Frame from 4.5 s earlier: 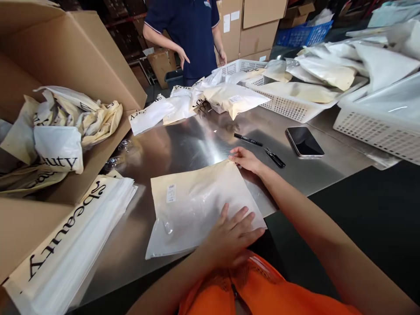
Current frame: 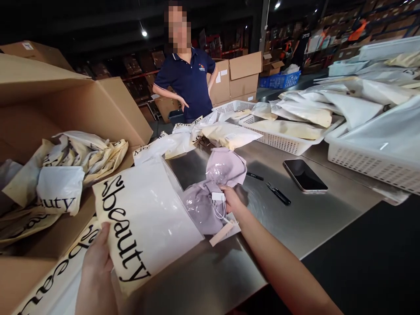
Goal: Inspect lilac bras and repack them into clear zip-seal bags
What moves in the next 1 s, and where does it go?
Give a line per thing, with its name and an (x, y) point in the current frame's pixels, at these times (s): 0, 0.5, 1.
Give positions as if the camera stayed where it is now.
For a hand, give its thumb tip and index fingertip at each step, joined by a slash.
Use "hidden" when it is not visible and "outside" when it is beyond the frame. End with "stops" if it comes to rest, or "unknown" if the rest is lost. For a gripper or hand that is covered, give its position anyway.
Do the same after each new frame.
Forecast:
cream and clear zip bag with label: (144, 223) (127, 278) outside
right hand: (211, 185)/(209, 185) (218, 187)/(238, 174) (196, 205)/(191, 206)

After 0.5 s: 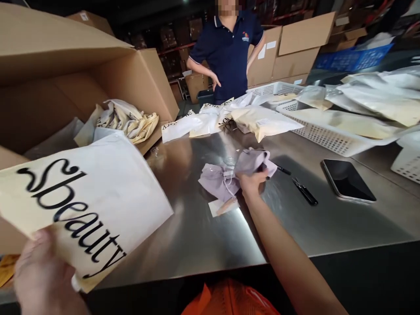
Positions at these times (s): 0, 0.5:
cream and clear zip bag with label: (150, 222) (126, 275)
right hand: (238, 171)/(262, 163) (213, 182)/(208, 182)

